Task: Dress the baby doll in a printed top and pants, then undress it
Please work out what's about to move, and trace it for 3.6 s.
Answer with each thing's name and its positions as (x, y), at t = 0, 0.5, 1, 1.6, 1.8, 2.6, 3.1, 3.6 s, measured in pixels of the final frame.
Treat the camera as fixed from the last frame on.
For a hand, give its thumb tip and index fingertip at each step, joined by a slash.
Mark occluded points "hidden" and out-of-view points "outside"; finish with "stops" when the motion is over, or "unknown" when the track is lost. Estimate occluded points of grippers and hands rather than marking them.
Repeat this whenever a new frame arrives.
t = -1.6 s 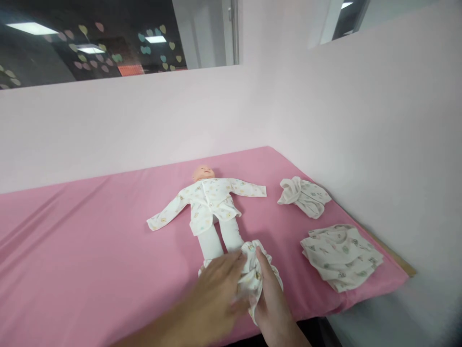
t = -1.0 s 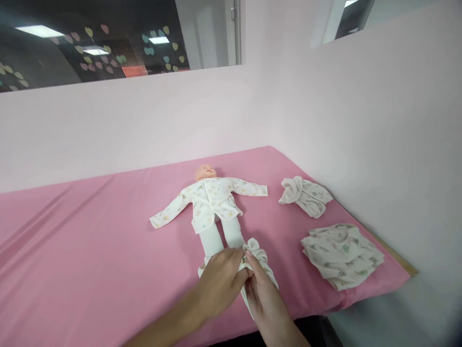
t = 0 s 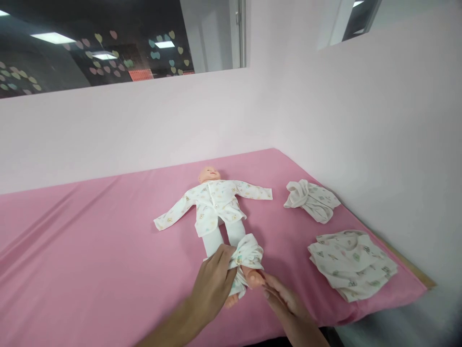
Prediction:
white printed baby pants: (244, 260) (235, 270) (234, 270) (234, 270) (234, 270) (233, 282) (234, 261) (229, 252)
left hand: (232, 262)/(240, 257) (224, 268)/(219, 262) (208, 234)/(209, 232) (201, 201)/(201, 206) (199, 200)/(200, 203) (217, 267)/(211, 274) (208, 233)/(202, 244) (202, 221)/(200, 230)
right hand: (262, 284)/(258, 270) (259, 247)/(252, 241) (236, 225)/(231, 228) (237, 203)/(231, 200) (237, 202)/(234, 204) (231, 274)/(237, 270) (237, 218)/(246, 226) (244, 227)/(242, 227)

